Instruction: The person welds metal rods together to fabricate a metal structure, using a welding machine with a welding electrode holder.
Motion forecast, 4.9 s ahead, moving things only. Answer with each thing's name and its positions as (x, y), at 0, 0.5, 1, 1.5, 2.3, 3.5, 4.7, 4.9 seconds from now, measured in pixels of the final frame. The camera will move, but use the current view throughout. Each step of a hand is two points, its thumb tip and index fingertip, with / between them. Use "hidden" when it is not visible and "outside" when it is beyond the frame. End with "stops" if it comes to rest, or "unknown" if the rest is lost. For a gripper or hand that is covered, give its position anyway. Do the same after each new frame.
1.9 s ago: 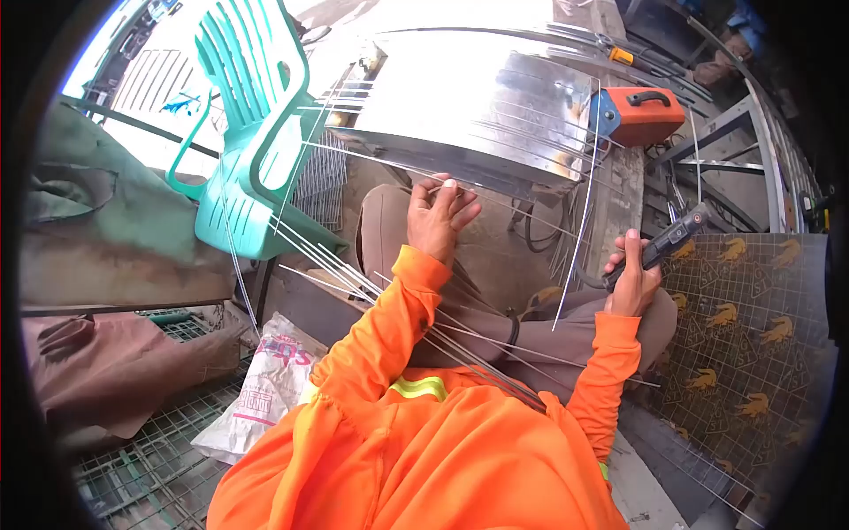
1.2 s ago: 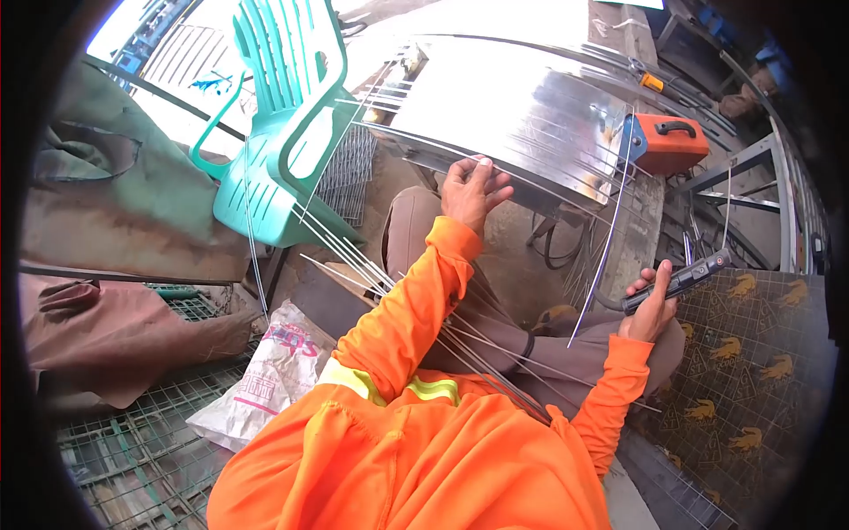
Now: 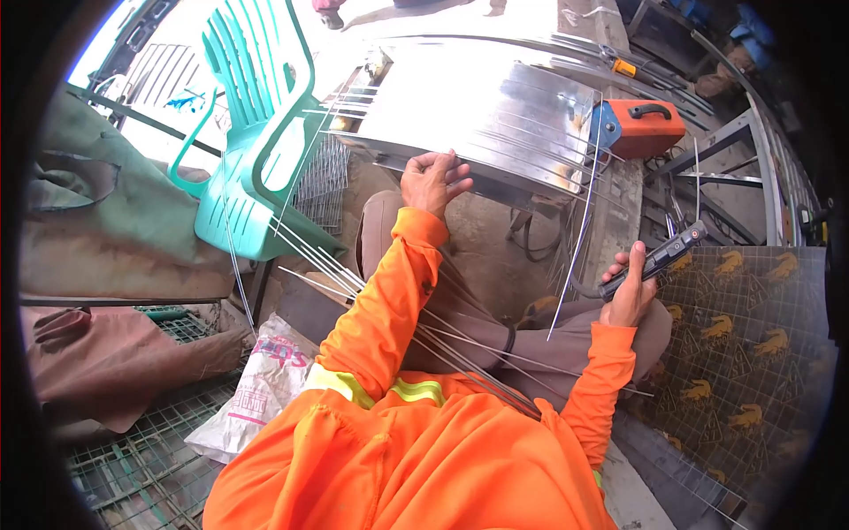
black welding electrode holder: (662, 257) (663, 255) (659, 255) (661, 254) (666, 253) (664, 255) (680, 282) (682, 283)
thin metal rod: (458, 155) (457, 152) (458, 152) (459, 153) (477, 159) (465, 155) (456, 153) (464, 157)
right hand: (641, 245)/(632, 250) (639, 243)/(629, 249) (638, 244)/(631, 249) (637, 245)/(629, 251) (641, 248)/(631, 252) (640, 248)/(629, 253) (654, 286)/(659, 278) (657, 295)/(663, 278)

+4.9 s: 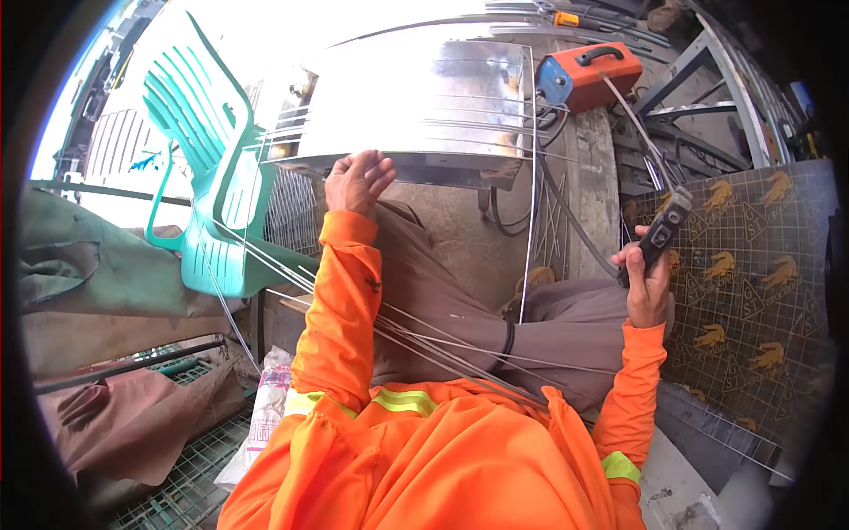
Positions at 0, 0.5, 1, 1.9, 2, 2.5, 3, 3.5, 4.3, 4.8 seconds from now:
black welding electrode holder: (662, 231) (671, 244) (639, 247) (627, 237) (627, 237) (624, 236) stops
right hand: (635, 250)/(640, 229) (647, 252)/(651, 251) (626, 257)/(631, 256) (620, 254)/(627, 253) (620, 253)/(627, 252) stops

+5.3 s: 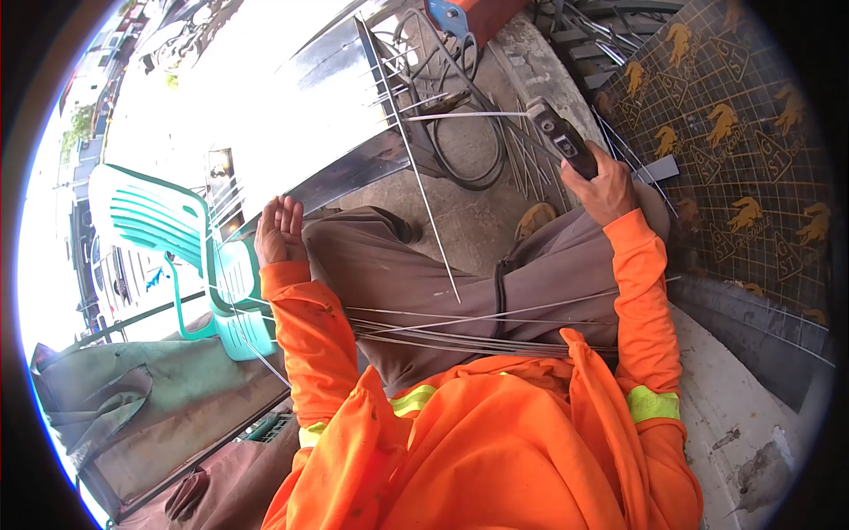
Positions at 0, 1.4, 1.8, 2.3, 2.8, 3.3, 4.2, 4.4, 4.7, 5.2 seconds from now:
black welding electrode holder: (562, 139) (482, 125) (497, 121) (599, 140) (564, 145) (573, 144) (583, 134) (585, 129) (589, 123) (593, 121)
thin metal rod: (313, 178) (306, 183) (308, 183) (306, 181) (303, 185) (300, 188) (296, 190) (304, 183) (308, 177) (308, 177)
bundle of thin metal rods: (438, 339) (438, 339) (438, 339) (438, 339) (438, 339) (438, 339) (438, 339) (438, 339) (438, 339) (378, 336)
left hand: (270, 202)/(273, 201) (269, 204)/(271, 202) (267, 205)/(270, 203) (266, 204)/(270, 202) (267, 204)/(270, 202) (268, 200)/(270, 202) (270, 200)/(272, 199) (274, 195)/(273, 204) (299, 191)/(280, 192) (316, 304)/(310, 300)
right hand: (567, 164)/(577, 156) (491, 160)/(493, 153) (489, 147)/(505, 151) (584, 158)/(585, 156) (574, 168)/(576, 158) (574, 166)/(577, 159) (570, 158)/(576, 156) (570, 155)/(576, 155) (569, 149)/(575, 156) (569, 144)/(575, 153)

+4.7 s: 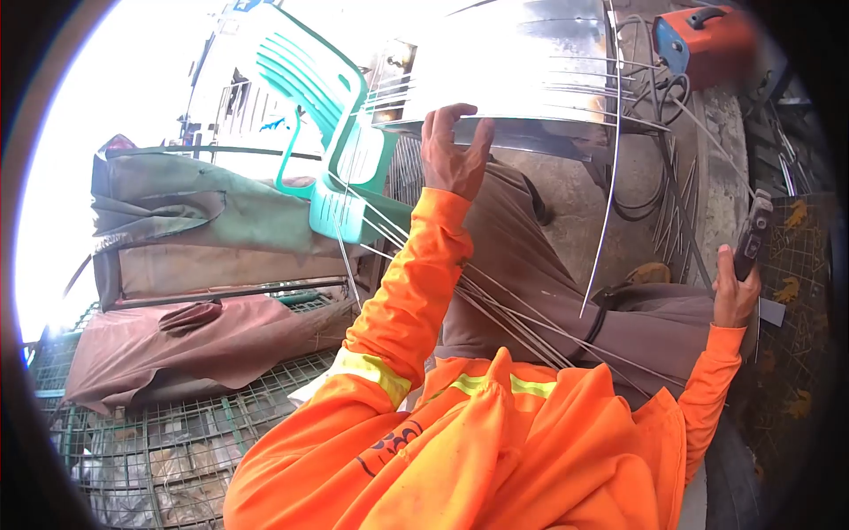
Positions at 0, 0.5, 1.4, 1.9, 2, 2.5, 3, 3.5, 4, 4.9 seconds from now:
black welding electrode holder: (752, 236) (756, 236) (765, 246) (762, 242) (760, 239) (762, 240) (769, 228) (759, 250) (745, 243) (724, 234)
bundle of thin metal rods: (494, 309) (473, 291) (494, 314) (545, 371) stops
left hand: (490, 125)/(469, 114) (442, 232)/(436, 225) (444, 276)/(434, 285) (480, 296)/(475, 286) (526, 324)/(530, 306) (536, 345)/(541, 330) (573, 245)/(581, 251) (589, 236)/(603, 247) stops

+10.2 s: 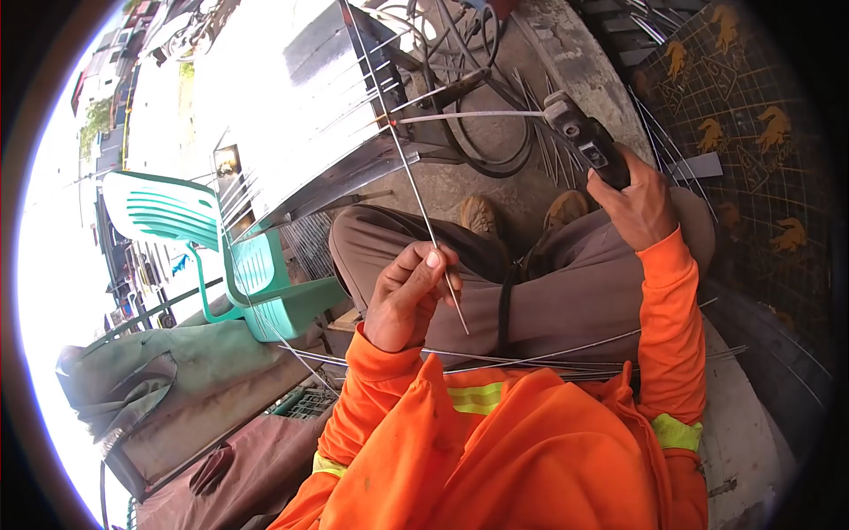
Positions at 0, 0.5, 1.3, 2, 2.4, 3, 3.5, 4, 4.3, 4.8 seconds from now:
black welding electrode holder: (586, 140) (588, 138) (656, 116) (657, 133) (650, 125) (647, 125) (642, 121) (633, 127) (643, 127) (641, 125)
left hand: (430, 257)/(450, 260) (430, 258)/(449, 258) (377, 274)/(400, 272) (233, 295)/(233, 291) (245, 305)/(237, 298) (247, 306)/(243, 292) (244, 303)/(241, 292) (250, 271)/(239, 265) (255, 226)/(251, 215) (258, 222)/(258, 214)
right hand: (596, 171)/(604, 160) (595, 171)/(603, 155) (621, 138)/(628, 145) (619, 134)/(621, 144) (608, 134)/(614, 149) (608, 133)/(616, 147) (600, 133)/(611, 144) (592, 133)/(605, 146) (602, 135)/(611, 146) (599, 135)/(609, 147)

